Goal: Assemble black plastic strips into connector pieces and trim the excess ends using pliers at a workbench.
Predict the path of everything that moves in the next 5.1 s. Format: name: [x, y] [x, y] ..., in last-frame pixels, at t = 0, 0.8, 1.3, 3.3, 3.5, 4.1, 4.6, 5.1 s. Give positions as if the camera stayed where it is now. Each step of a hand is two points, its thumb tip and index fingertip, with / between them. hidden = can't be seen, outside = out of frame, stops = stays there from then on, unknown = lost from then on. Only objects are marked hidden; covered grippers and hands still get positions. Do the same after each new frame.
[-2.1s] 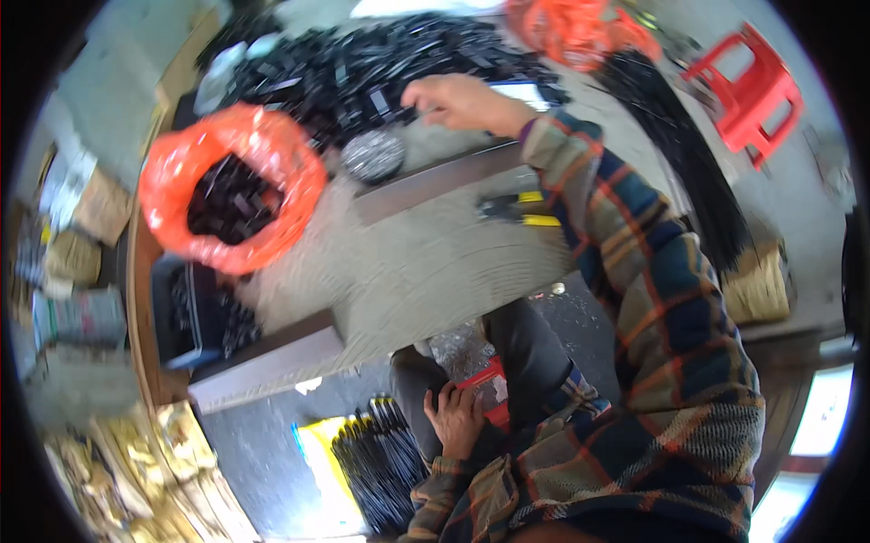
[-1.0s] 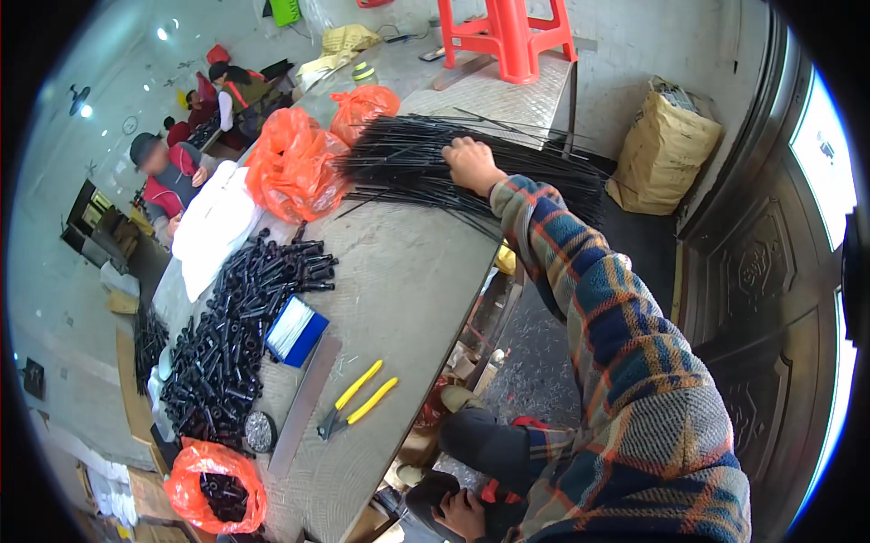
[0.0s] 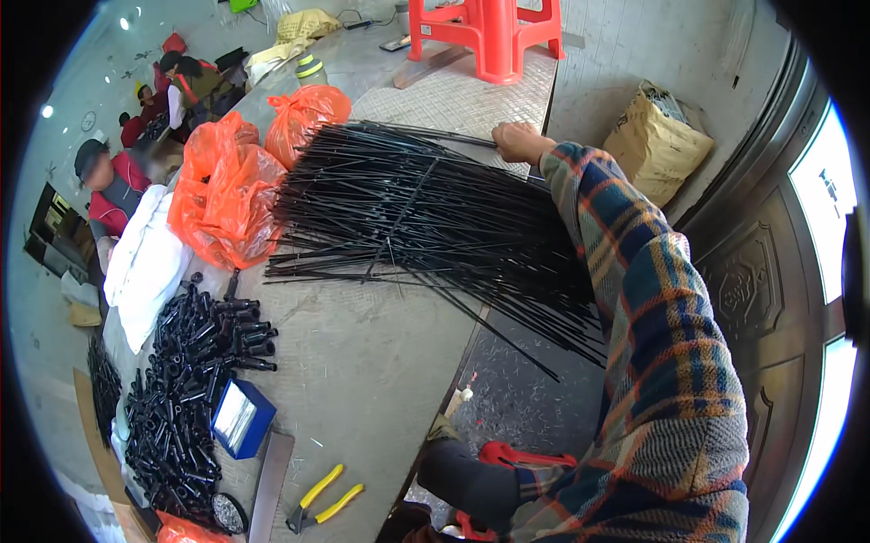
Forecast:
large pile of long black ribs: [435, 221] [431, 225] [418, 253] [313, 364] [329, 355] [363, 489] [389, 497] [389, 497]
small bunch of black ribs: hidden hidden hidden hidden hidden hidden [376, 268] [357, 207]
left hand: [443, 519]/[435, 518] [450, 527]/[441, 529] [452, 531]/[442, 534] [444, 534]/[439, 532] [442, 535]/[438, 533] stops
right hand: [508, 150]/[508, 144] [461, 174]/[475, 176] [438, 206]/[442, 181] [315, 220]/[327, 208] [320, 198]/[331, 186] [376, 305]/[382, 253] [374, 285]/[382, 261] [345, 223]/[359, 218]

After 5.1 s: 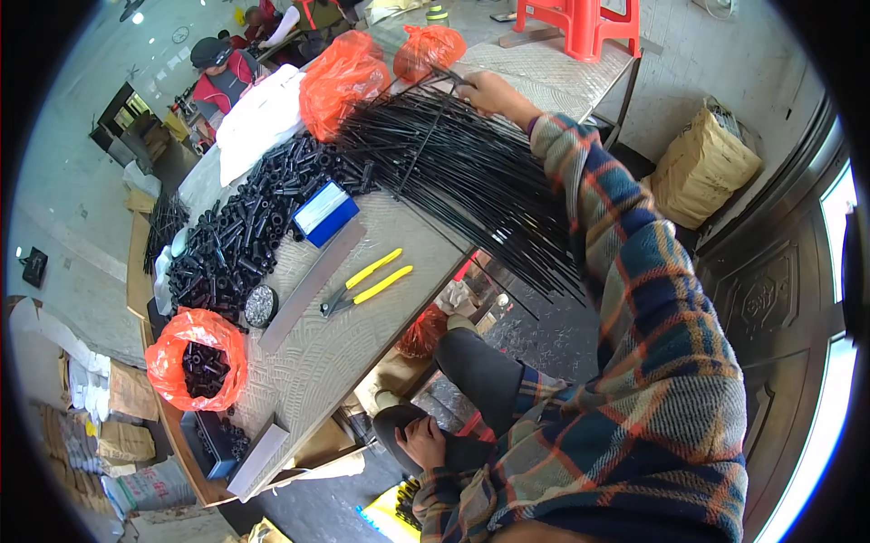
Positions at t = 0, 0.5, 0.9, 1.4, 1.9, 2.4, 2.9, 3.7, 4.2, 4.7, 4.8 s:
small bunch of black ribs: [469, 90] [431, 18] [334, 116] [284, 286] [294, 345] [276, 366] [288, 302] [298, 351] [277, 371] [301, 338] [309, 326]
left hand: [433, 420]/[431, 419] [433, 417]/[431, 417] [427, 427]/[425, 423] [264, 258]/[287, 244] [282, 339]/[297, 297] [283, 362]/[283, 324] [294, 295]/[309, 263] [267, 330]/[272, 310] [241, 346]/[264, 319] [289, 317]/[289, 281] [293, 311]/[294, 276]
right hand: [459, 96]/[467, 99] outside [341, 130]/[339, 122] [347, 321]/[333, 291] [355, 375]/[350, 370] [435, 150]/[440, 143] [355, 222]/[366, 217] [351, 316]/[354, 320] [415, 206]/[419, 194] [348, 198]/[357, 195] [327, 247]/[334, 239]

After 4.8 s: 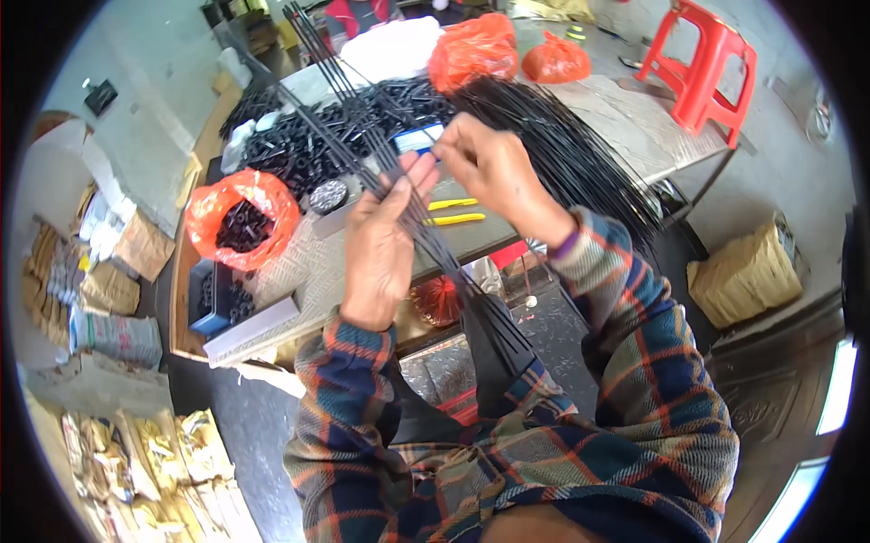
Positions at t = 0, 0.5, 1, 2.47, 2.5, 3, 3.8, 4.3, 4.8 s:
small bunch of black ribs: [401, 201] [388, 209] [359, 209] [377, 289] [378, 287] [392, 263] [394, 271] [382, 278] [385, 277]
yellow-handled pliers: [451, 212] [451, 212] [451, 212] [451, 212] [451, 212] [425, 211] [424, 188] stops
left hand: [399, 178]/[407, 158] [384, 188]/[393, 162] [365, 193]/[383, 175] [389, 321]/[381, 257] [396, 318]/[387, 255] [411, 295]/[397, 242] [389, 293]/[391, 240] [373, 281]/[385, 243] unknown
right hand: [444, 150]/[452, 148] [402, 233]/[397, 249] [393, 235]/[371, 233] [401, 339]/[394, 343] [403, 338]/[395, 340] [443, 226]/[440, 201] [424, 131]/[423, 132] [385, 179]/[379, 179] [388, 181]/[378, 179]

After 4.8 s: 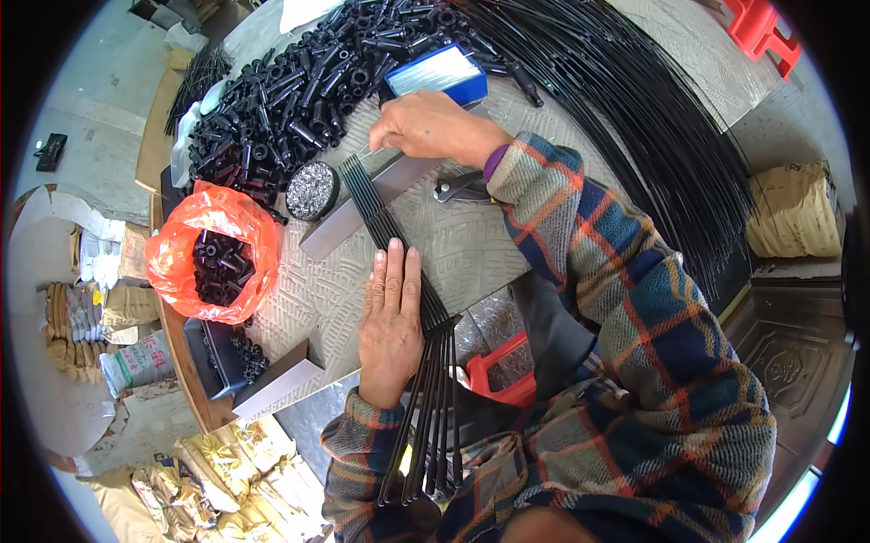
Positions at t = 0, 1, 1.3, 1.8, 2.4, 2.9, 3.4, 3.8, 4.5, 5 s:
small bunch of black ribs: [420, 304] [428, 300] [431, 302] [441, 317] [440, 320] [439, 324] stops
thin silver wire: [364, 156] [347, 168] [353, 173] [363, 181] [370, 178] [369, 177] [368, 174] [365, 176] [359, 181] [358, 183]
right hand: [389, 146]/[375, 147] [394, 139]/[389, 142] [435, 63]/[437, 63] [388, 146]/[381, 147] [396, 154]/[382, 156] [398, 149]/[379, 154] [391, 153]/[378, 157] [400, 149]/[384, 155] [385, 156]/[376, 159] [381, 158]/[376, 160]

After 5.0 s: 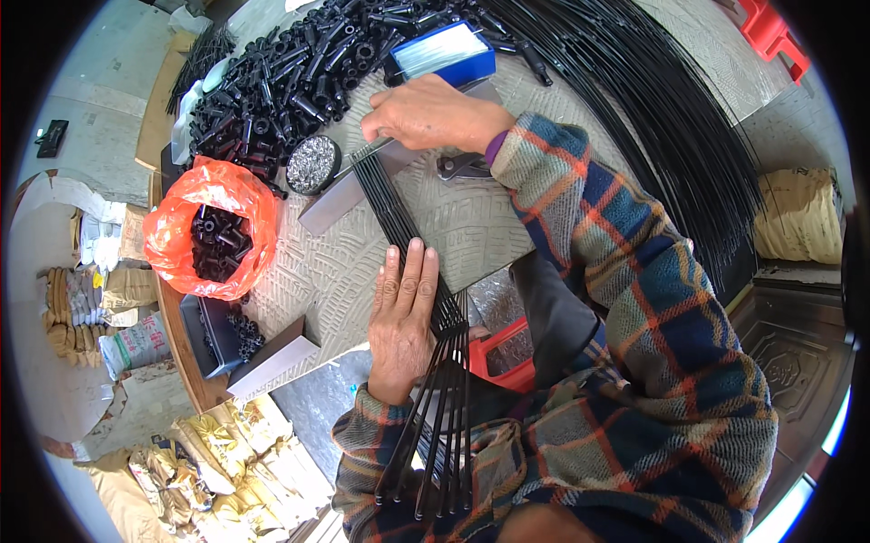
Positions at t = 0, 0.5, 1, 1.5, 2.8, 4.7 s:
small bunch of black ribs: [444, 307] [446, 304] [438, 286] [431, 269] [447, 400] [438, 411]
thin silver wire: [362, 157] [359, 159] [356, 162] [353, 142] hidden hidden
thin silver wire: hidden hidden hidden hidden [414, 365] [422, 390]
right hand: [385, 133]/[380, 135] [384, 132]/[381, 133] [374, 135]/[370, 130] [427, 49]/[427, 50] [485, 337]/[435, 383] [488, 360]/[462, 391]

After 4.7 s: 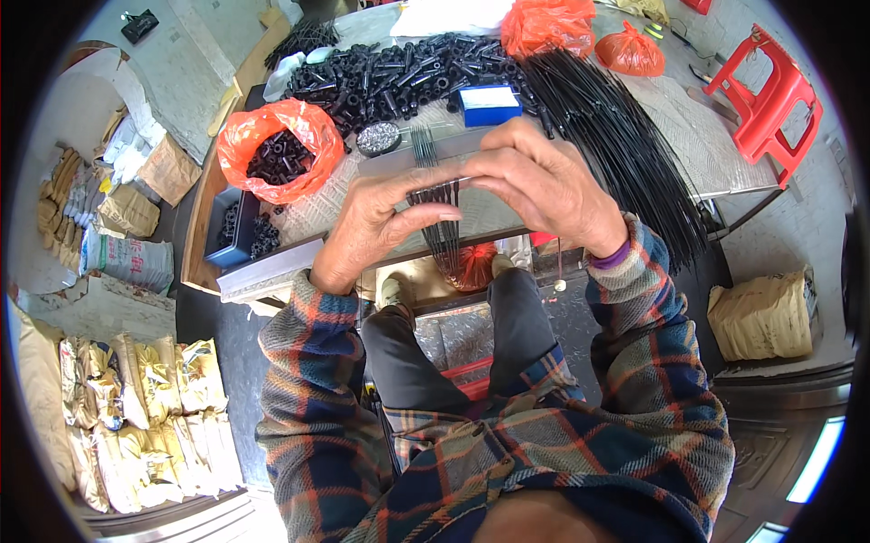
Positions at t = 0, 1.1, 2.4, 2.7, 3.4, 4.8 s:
small bunch of black ribs: [442, 231] [602, 375] [448, 366] [451, 366] [459, 365] [454, 375]
black plastic tube connector: hidden hidden hidden hidden [576, 97] [413, 206]
left hand: [450, 219]/[454, 172] [497, 318]/[474, 303] [439, 359]/[464, 354] unknown
right hand: [485, 186]/[475, 169] [771, 482]/[781, 472] [480, 378]/[461, 368] [482, 300]/[440, 304] [570, 80]/[567, 84] [391, 236]/[391, 222]

